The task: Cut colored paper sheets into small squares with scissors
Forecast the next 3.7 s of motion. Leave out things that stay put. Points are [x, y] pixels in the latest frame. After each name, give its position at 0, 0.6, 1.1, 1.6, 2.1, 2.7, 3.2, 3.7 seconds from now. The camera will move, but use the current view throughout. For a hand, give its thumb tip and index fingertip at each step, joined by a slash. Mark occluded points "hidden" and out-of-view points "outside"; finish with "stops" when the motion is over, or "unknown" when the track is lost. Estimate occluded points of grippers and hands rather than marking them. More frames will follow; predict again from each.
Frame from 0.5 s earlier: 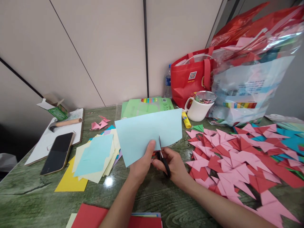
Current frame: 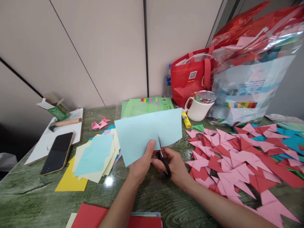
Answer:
light blue paper sheet: [149, 133] [149, 133] [149, 133] [152, 133] [151, 133] [148, 132] [142, 129] [149, 133]
black-handled scissors: [162, 158] [162, 158] [162, 157] [162, 157] [162, 157] [158, 156] [185, 137] [185, 138]
left hand: [151, 141]/[148, 138] [151, 140]/[150, 139] [153, 140]/[152, 140] [153, 141]/[154, 143] [153, 142]/[152, 141] [149, 138]/[153, 138] [140, 135]/[134, 126] [136, 133]/[130, 127]
right hand: [152, 160]/[160, 162] [152, 160]/[160, 161] [152, 160]/[157, 160] [152, 160]/[156, 158] [151, 161]/[159, 160] [150, 161]/[151, 157] [175, 135]/[176, 131] [174, 136]/[179, 132]

